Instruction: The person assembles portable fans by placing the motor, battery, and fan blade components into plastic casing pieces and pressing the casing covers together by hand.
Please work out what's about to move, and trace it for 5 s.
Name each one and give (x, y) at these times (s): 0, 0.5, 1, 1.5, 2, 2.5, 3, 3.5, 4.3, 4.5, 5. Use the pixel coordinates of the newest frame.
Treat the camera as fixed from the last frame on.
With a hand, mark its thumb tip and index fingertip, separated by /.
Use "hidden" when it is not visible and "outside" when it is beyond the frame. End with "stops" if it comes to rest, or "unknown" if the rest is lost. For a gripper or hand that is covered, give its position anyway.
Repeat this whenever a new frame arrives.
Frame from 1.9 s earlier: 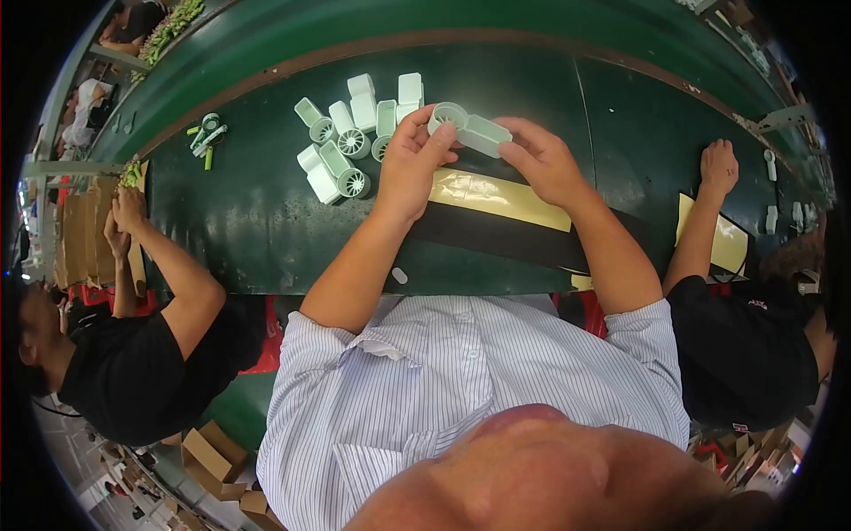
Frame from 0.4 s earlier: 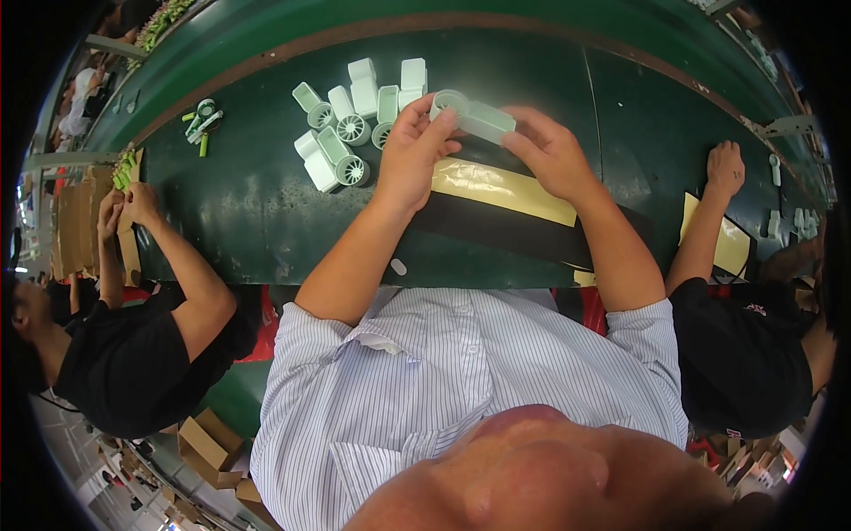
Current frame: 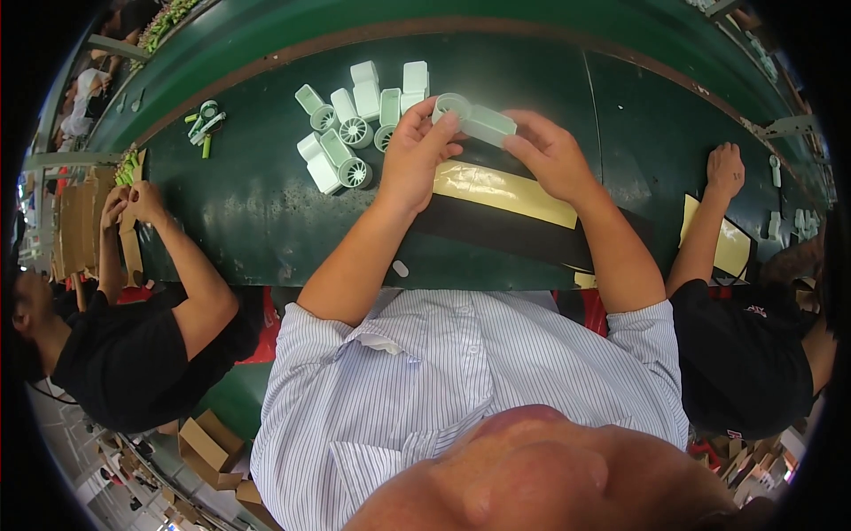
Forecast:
mint fan casing with round grille: (475, 119) (475, 119) (474, 119) (474, 119) (473, 119) (475, 119) (459, 125) (452, 156) (451, 170) (429, 162) (447, 157)
fan front cover with motor and blades: hidden hidden hidden hidden hidden hidden hidden outside outside outside (545, 207)
green cylindrical battery: hidden hidden hidden hidden hidden hidden hidden hidden outside outside (492, 114)

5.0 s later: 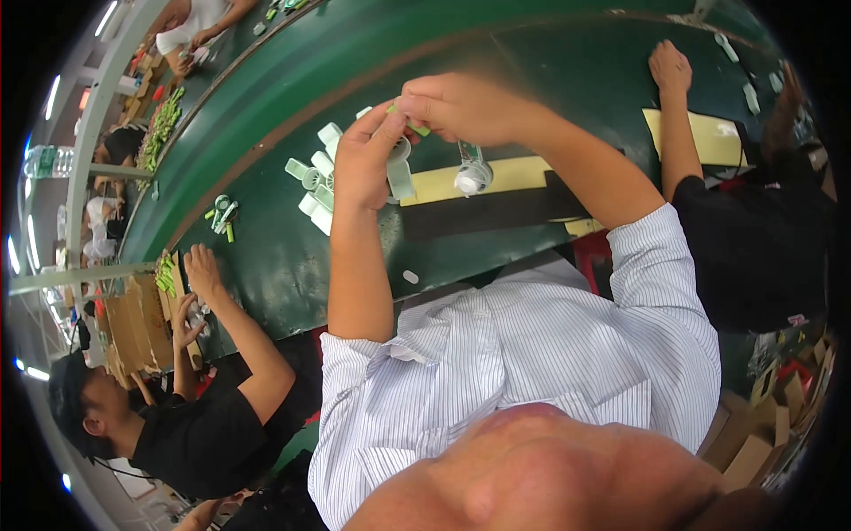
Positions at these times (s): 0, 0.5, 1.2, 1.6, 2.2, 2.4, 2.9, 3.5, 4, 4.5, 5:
mint fan casing with round grille: (399, 170) (443, 185) (428, 155) (420, 135) (436, 132) (443, 126) (447, 132) (384, 156) (458, 169) (375, 232) (386, 231)
fan front cover with motor and blades: (472, 170) (513, 182) (506, 208) (476, 216) (459, 199) (462, 197) (461, 201) (405, 220) (473, 236) (381, 290) (380, 293)
green cylindrical battery: (414, 123) (450, 137) (438, 164) (439, 149) (439, 144) (446, 145) (414, 157) (377, 174) (453, 181) (367, 244) (384, 243)
left hand: (398, 112)/(405, 101) (429, 127)/(441, 121) (389, 126)/(390, 113) (424, 120)/(388, 103) (441, 141)/(443, 127) (455, 146)/(454, 127) (451, 158)/(443, 132) (390, 185)/(398, 158) (462, 200)/(475, 182) (372, 258)/(388, 236) (384, 253)/(403, 238)
right hand: (402, 104)/(419, 122) (467, 134)/(459, 136) (456, 170)/(464, 152) (445, 158)/(442, 162) (457, 134)/(463, 100) (449, 133)/(452, 106) (452, 136)/(442, 112) (483, 133)/(478, 101) (525, 163)/(511, 138) (424, 229)/(420, 216) (423, 226)/(412, 216)

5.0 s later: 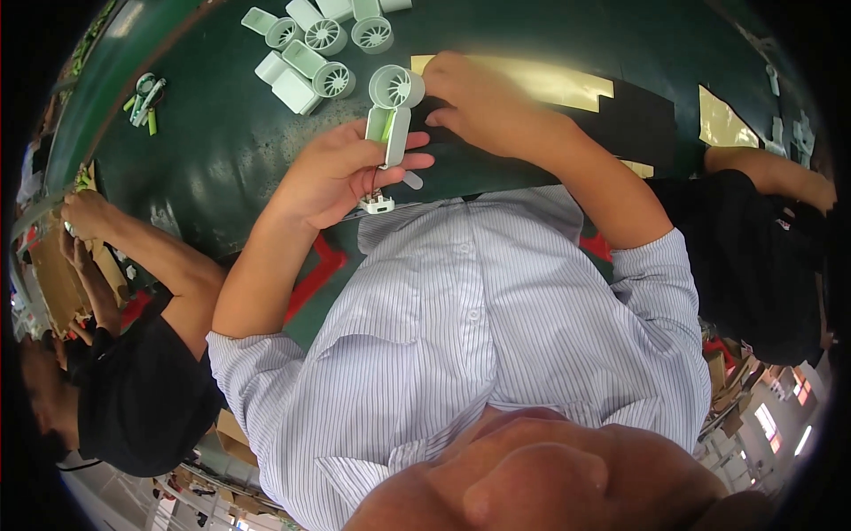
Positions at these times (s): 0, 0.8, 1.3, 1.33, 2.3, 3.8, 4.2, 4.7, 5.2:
mint fan casing with round grille: (391, 112) (377, 109) (400, 91) (403, 91) (446, 45) (475, 72) (470, 74) (486, 65) (494, 65)
fan front cover with motor and blades: (378, 203) (381, 201) (398, 185) (398, 185) (435, 138) (455, 133) (461, 132) (467, 134) (460, 144)
green cylindrical battery: (384, 129) (375, 126) (396, 111) (397, 111) (443, 57) hidden hidden hidden hidden
small black foam pad: hidden (428, 97) (436, 98) (436, 98) hidden (478, 72) (469, 76) (483, 76) (484, 85)
left hand: (387, 144)/(411, 126) (385, 143)/(393, 116) (403, 121)/(404, 96) (403, 121)/(404, 96) (448, 76)/(457, 64) (473, 81)/(475, 60) (475, 78)/(477, 57) (476, 82)/(476, 58) (490, 72)/(495, 61)
right hand: (437, 113)/(423, 98) (447, 99)/(437, 78) (441, 105)/(442, 80) (439, 105)/(439, 81) (510, 27)/(499, 12) (489, 58)/(467, 26) (485, 60)/(473, 41) (504, 73)/(503, 55) (500, 62)/(494, 35)

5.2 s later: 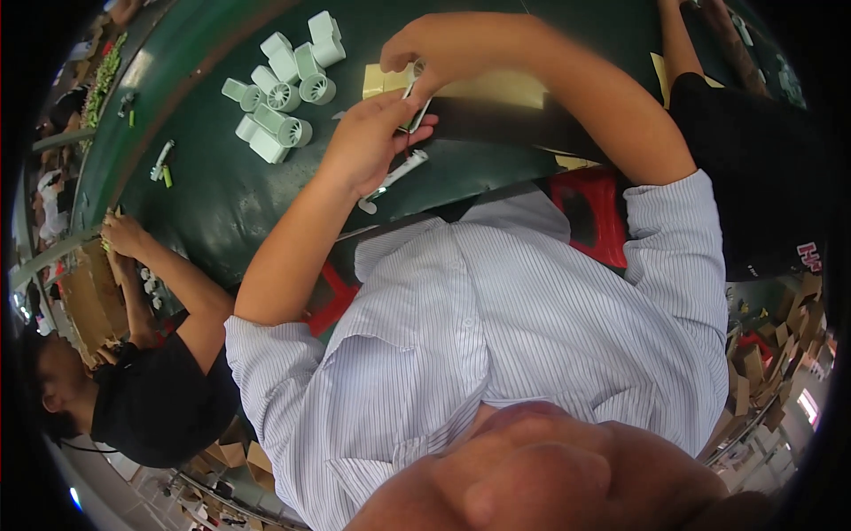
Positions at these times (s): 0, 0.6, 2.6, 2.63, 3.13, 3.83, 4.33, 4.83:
mint fan casing with round grille: (415, 93) (417, 49) (398, 54) (397, 54) (401, 69) (385, 53) stops
fan front cover with motor and blades: (400, 170) (449, 89) (461, 13) (460, 13) (460, 24) (450, 20) (441, 27) (450, 26)
small black foam pad: (411, 113) (421, 67) (418, 55) (418, 55) (425, 64) (407, 56) (409, 62) (412, 53)
left hand: (410, 101)/(420, 89) (427, 73)/(427, 40) (440, 65)/(416, 44) (440, 66)/(414, 44) (440, 82)/(410, 52) (424, 65)/(379, 34) (430, 67)/(393, 48) (400, 63)/(398, 40)
right hand: (415, 90)/(410, 67) (466, 62)/(433, 82) (471, 28)/(449, 21) (470, 27)/(449, 20) (469, 49)/(454, 22) (456, 38)/(441, 21) (445, 53)/(434, 29) (451, 60)/(444, 29)

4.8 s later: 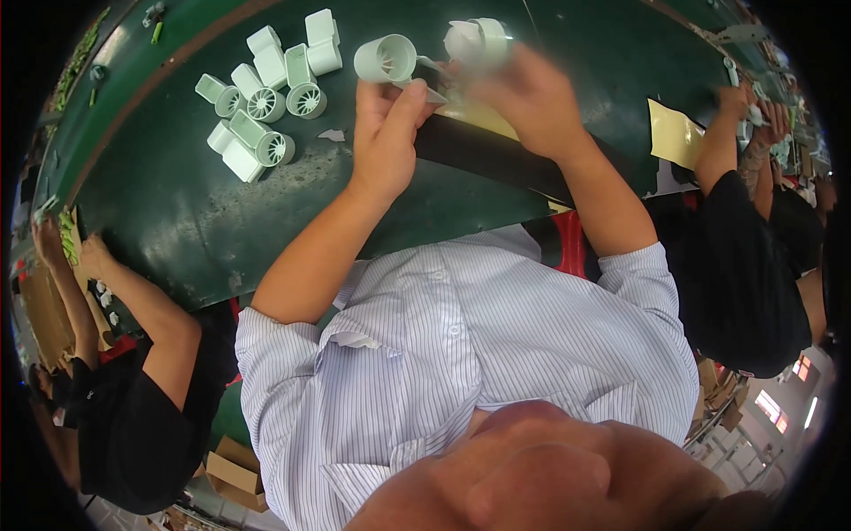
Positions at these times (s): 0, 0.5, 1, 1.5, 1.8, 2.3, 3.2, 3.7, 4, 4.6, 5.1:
mint fan casing with round grille: (398, 66) (402, 68) (415, 62) (412, 63) (410, 68) (408, 76) (398, 69) stops
fan front cover with motor and blades: (475, 53) (485, 51) (478, 51) (457, 48) (450, 50) (448, 53) (468, 57) (454, 60) (455, 47) (450, 50) (440, 59)
left hand: (412, 85)/(410, 57) (411, 90)/(406, 58) (446, 100)/(409, 46) (457, 99)/(404, 47) (445, 101)/(417, 61) (430, 95)/(428, 66) (431, 85)/(417, 65) (436, 86)/(416, 65) (434, 85)/(416, 63) stops
right hand: (470, 91)/(466, 54) (483, 87)/(479, 47) (486, 75)/(463, 49) (469, 63)/(448, 59) (455, 79)/(452, 61) (455, 91)/(453, 60) (468, 93)/(472, 53) (463, 97)/(468, 56) (465, 90)/(465, 50) (463, 88)/(466, 49) (461, 97)/(468, 55)

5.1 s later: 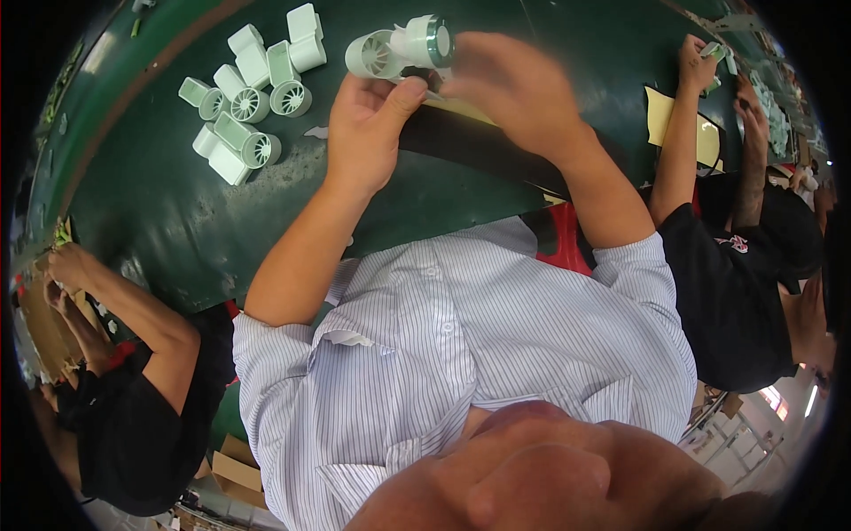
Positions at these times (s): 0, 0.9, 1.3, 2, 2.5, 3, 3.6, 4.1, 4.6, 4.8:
mint fan casing with round grille: (380, 58) (377, 69) (381, 78) (386, 77) (410, 67) (413, 77) (415, 66) (416, 81) (407, 66) (414, 83)
fan front cover with motor and blades: (427, 49) (411, 59) (418, 70) (390, 63) (407, 94) (415, 50) (412, 90) (410, 105) (404, 88) (417, 63)
left hand: (416, 80)/(404, 54) (420, 82)/(387, 38) (421, 90)/(394, 46) (348, 47)/(359, 34) (390, 107)/(387, 26) (371, 6)/(389, 79) (403, 104)/(390, 38) (402, 112)/(389, 53) (403, 88)/(388, 28) (381, 41)/(384, 30)
right hand: (450, 89)/(456, 44) (442, 94)/(446, 59) (447, 100)/(446, 66) (444, 69)/(422, 57) (458, 106)/(445, 45) (481, 39)/(434, 81) (461, 100)/(448, 48) (461, 108)/(452, 53) (448, 102)/(447, 44) (460, 69)/(444, 69)

